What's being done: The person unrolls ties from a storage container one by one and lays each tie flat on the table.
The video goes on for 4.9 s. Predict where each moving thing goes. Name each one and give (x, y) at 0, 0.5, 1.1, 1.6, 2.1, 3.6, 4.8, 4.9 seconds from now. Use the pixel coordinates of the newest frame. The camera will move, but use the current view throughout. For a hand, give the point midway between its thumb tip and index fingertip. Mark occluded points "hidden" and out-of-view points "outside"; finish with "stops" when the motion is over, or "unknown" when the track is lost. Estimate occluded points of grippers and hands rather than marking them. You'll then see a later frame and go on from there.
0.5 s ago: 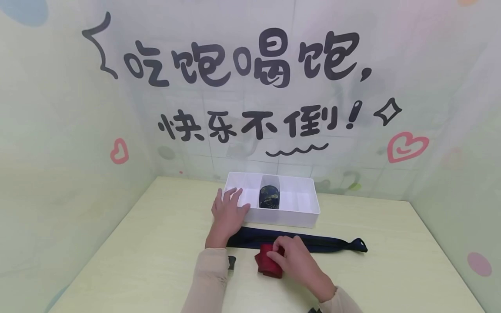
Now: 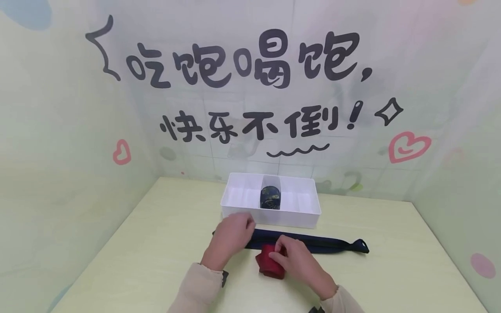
red necktie: (270, 262) (272, 262) (271, 263) (275, 264) (276, 266) (283, 266) (287, 268) (288, 268)
left hand: (244, 226) (248, 259) (248, 259) (249, 264) stops
right hand: (266, 254) (268, 255) (265, 255) (269, 249) (269, 254) (284, 262) (292, 258) (295, 257)

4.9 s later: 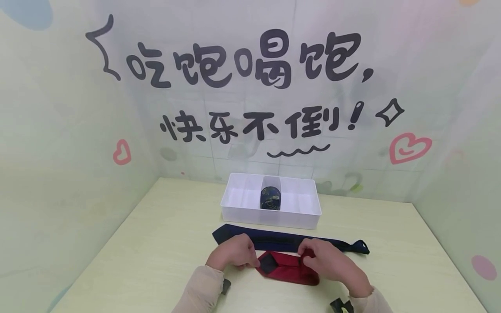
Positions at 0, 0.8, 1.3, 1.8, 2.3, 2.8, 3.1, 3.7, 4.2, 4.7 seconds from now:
red necktie: (288, 269) (293, 269) (296, 270) (297, 269) (298, 270) (300, 271) (304, 270) (307, 270) (307, 271) (303, 267)
right hand: (295, 258) (309, 257) (314, 260) (308, 261) (314, 261) (321, 263) (329, 263) (339, 264) (338, 269) (334, 265)

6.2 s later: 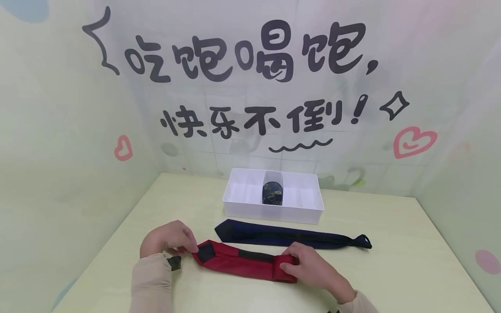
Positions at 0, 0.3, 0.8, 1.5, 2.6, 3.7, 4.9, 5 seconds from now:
red necktie: (244, 263) (244, 264) (247, 264) (252, 265) (256, 266) (260, 265) (269, 265) (269, 265)
left hand: (189, 249) (198, 237) (226, 252) (227, 256) stops
right hand: (272, 263) (274, 262) (275, 262) (271, 261) (282, 261) (297, 263) (318, 266) (318, 268)

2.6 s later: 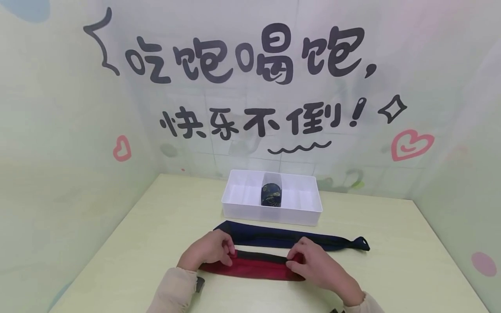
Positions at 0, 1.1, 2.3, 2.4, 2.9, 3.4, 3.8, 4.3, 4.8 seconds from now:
red necktie: (254, 267) (259, 266) (267, 266) (268, 267) (271, 265) (276, 266) (281, 266) stops
right hand: (281, 262) (295, 264) (317, 268) (317, 269) (325, 265) (335, 260) (349, 260) (357, 264) (356, 264)

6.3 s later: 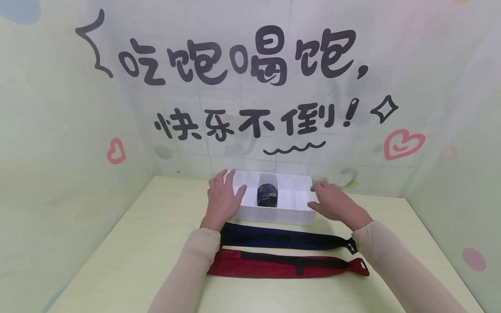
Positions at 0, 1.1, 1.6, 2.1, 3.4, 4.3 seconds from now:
dark floral necktie: (267, 195) (265, 195) (264, 195) (264, 195) (267, 179) (267, 232)
right hand: (303, 198) (261, 193) (258, 193) (258, 195) (262, 171) (260, 223)

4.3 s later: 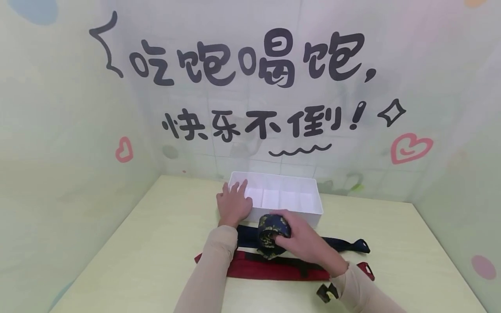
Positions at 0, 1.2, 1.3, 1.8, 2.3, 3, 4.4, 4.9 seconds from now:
dark floral necktie: (272, 233) (261, 287) (261, 287) (262, 288) (263, 289) (264, 290) (267, 295) (268, 290)
left hand: (240, 188) (239, 188) (240, 188) (240, 188) (238, 185) (250, 237) (245, 291) (247, 283)
right hand: (266, 224) (258, 287) (259, 288) (253, 288) (258, 291) (262, 292) (266, 297) (266, 290)

